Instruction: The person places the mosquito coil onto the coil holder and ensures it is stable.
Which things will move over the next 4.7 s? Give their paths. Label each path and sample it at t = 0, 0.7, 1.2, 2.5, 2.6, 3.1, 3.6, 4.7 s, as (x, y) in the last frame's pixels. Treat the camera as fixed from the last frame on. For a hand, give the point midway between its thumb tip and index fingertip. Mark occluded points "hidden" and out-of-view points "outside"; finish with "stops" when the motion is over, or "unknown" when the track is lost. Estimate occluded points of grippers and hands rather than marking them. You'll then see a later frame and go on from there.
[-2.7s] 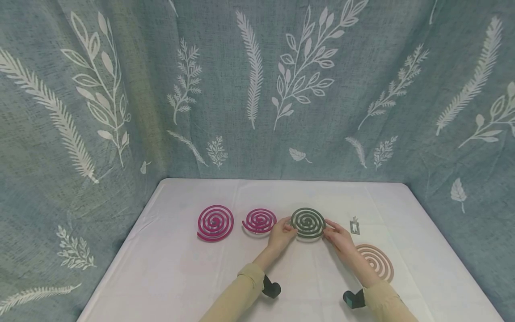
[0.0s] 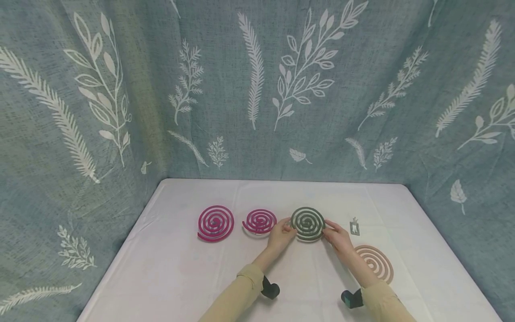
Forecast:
left hand: (282, 223) (282, 223) (282, 223) (285, 218) (287, 218) (299, 226) (319, 237) (335, 267)
right hand: (313, 224) (312, 223) (312, 224) (318, 225) (319, 225) (334, 227) (352, 229) (369, 247)

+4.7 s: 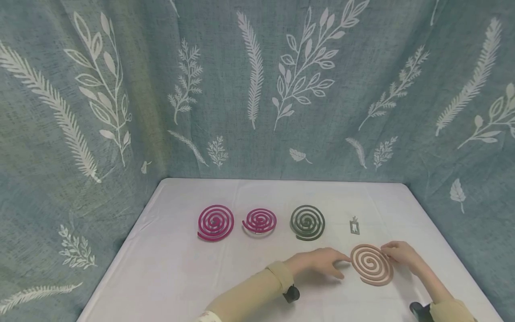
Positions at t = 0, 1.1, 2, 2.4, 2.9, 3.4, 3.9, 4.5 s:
tan mosquito coil: (372, 264) (367, 259) (358, 242) (357, 235) (355, 231) (353, 228) (352, 224) (351, 221)
left hand: (335, 266) (335, 256) (332, 236) (330, 231) (325, 230) (323, 228) (323, 224) (323, 221)
right hand: (368, 246) (364, 246) (359, 238) (358, 230) (358, 230) (356, 228) (357, 225) (355, 223)

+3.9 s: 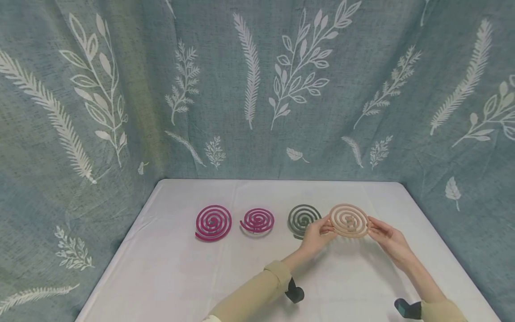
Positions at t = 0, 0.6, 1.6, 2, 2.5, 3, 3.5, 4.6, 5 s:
left hand: (321, 222) (320, 219) (324, 221) (325, 223) (330, 224) stops

